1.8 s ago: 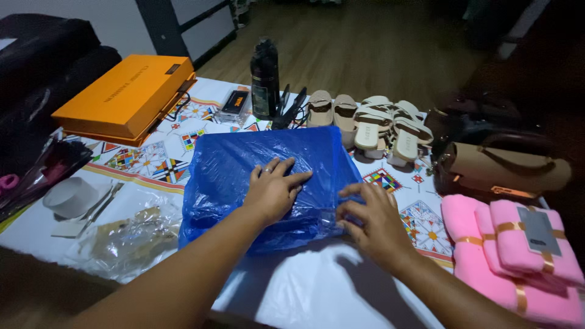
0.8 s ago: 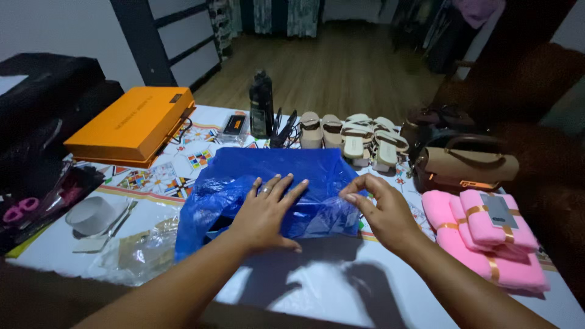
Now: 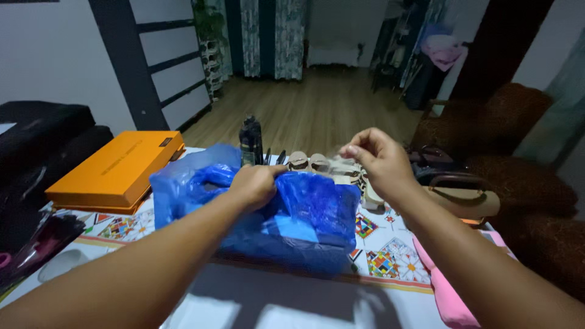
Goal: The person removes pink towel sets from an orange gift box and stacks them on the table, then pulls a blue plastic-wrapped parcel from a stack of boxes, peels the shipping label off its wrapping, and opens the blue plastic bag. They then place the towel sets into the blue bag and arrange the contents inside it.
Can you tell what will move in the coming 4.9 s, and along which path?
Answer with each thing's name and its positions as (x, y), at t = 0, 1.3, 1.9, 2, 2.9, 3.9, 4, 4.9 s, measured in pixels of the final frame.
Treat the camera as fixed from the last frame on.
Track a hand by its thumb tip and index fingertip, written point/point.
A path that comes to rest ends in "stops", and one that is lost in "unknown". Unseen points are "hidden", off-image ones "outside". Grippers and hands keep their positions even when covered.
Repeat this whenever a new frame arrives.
blue plastic-wrapped parcel: (261, 215) (269, 217) (274, 214) (273, 215) (278, 213) (282, 221) (283, 222) (279, 216)
strip of clear tape: (329, 163) (336, 153) (332, 208) (329, 213) (337, 289) (333, 307) (333, 309) (307, 304)
left hand: (272, 184)/(287, 170) (325, 151)/(324, 153) (316, 213)/(318, 211) (314, 217)/(317, 214) (314, 306)/(317, 303) (313, 319)/(317, 322) (314, 322)/(317, 323) outside
right hand: (350, 148)/(351, 147) (336, 176)/(334, 176) (338, 180)/(338, 180) (338, 180)/(338, 182) (345, 176)/(347, 176) (314, 228)/(318, 216) (318, 219)/(318, 205) (332, 192)/(336, 188)

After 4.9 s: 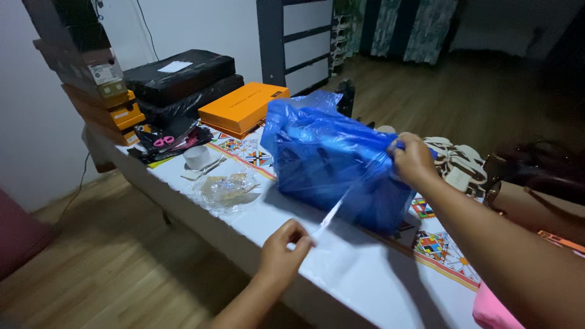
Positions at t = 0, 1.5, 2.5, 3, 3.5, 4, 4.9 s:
blue plastic-wrapped parcel: (340, 163) (335, 147) (335, 147) (335, 147) (335, 147) (332, 157) (330, 156)
strip of clear tape: (331, 215) (228, 169) hidden hidden hidden hidden hidden
left hand: (307, 239)/(305, 241) (200, 167)/(206, 167) (196, 195)/(190, 189) (227, 145)/(212, 122) (285, 122)/(276, 96) (392, 133)/(394, 118) (388, 152)/(392, 144)
right hand: (391, 149)/(396, 148) (241, 171)/(244, 175) (244, 180)/(251, 169) (240, 132)/(245, 130) (320, 112)/(325, 109) (398, 143)/(418, 127) (402, 149)/(414, 136)

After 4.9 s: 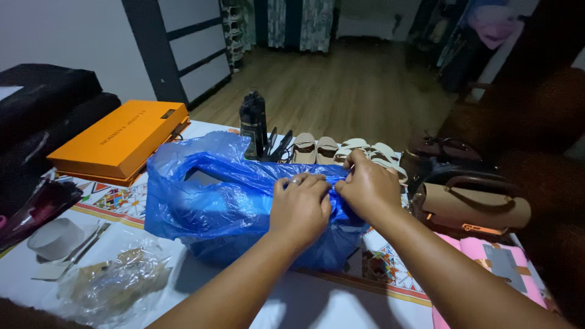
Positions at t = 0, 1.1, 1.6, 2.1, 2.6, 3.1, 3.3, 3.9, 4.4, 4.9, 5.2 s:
left hand: (326, 198)/(328, 186) (329, 206)/(329, 189) (329, 207)/(330, 190) (327, 207)/(328, 194) (326, 208)/(329, 192) (340, 177)/(334, 165) (344, 188)/(341, 172) (341, 191)/(339, 175) (341, 191)/(338, 173) (341, 190)/(339, 173) (358, 173)/(345, 170)
right hand: (339, 187)/(349, 168) (339, 181)/(353, 179) (353, 174)/(358, 184) (348, 166)/(362, 184) (349, 175)/(352, 183) (354, 171)/(359, 175) (353, 174)/(362, 177) (355, 158)/(359, 171) (364, 167)/(359, 174) (404, 178)/(403, 173) (400, 182)/(392, 147)

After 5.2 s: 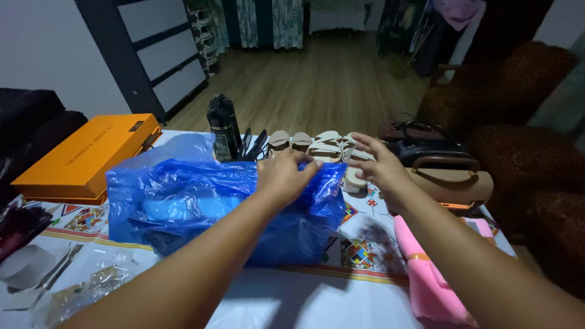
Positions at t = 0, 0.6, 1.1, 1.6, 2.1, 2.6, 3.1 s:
strip of clear tape: hidden (350, 172) (351, 158) (332, 160) (367, 188) (376, 203) (376, 217)
left hand: (320, 165)/(310, 164) (313, 165)/(303, 165) (322, 165)/(315, 162) (311, 159)/(305, 163) (300, 155)/(294, 157) (310, 145)/(298, 140) (344, 191)/(328, 190)
right hand: (363, 170)/(353, 137) (363, 174)/(365, 168) (360, 155)/(357, 151) (356, 163)/(351, 158) (390, 193)/(382, 187) (402, 210)/(395, 203) (396, 225)/(387, 215)

